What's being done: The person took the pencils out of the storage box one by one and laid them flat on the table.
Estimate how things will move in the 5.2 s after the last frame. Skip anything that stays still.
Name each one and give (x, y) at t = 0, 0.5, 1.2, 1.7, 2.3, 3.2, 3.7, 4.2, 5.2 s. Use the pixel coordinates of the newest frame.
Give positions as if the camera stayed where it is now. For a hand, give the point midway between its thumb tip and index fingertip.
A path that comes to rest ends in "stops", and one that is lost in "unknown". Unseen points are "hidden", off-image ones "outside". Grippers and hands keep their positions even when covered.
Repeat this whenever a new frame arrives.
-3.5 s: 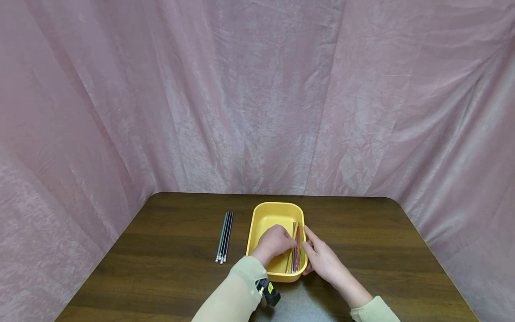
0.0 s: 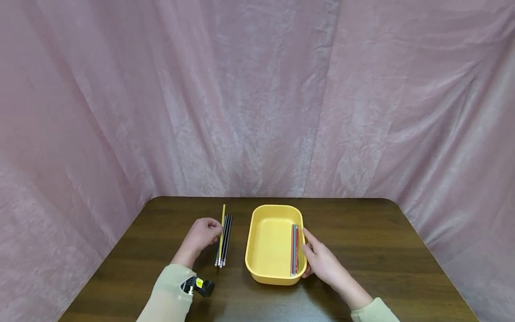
left hand: (219, 230) (213, 233) (211, 237) (211, 237) (212, 237) (215, 237) (213, 236) (218, 226) (234, 219)

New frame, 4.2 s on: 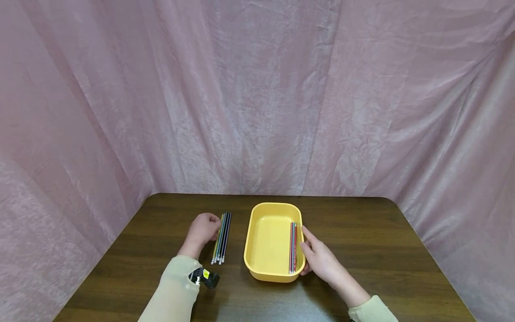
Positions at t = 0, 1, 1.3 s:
left hand: (217, 224) (233, 216) unknown

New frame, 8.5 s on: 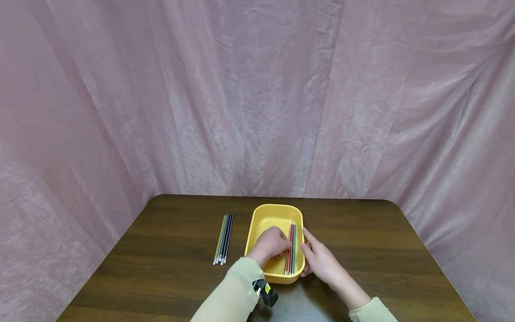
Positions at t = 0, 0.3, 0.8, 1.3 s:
left hand: (286, 246) (285, 245) (281, 238) unknown

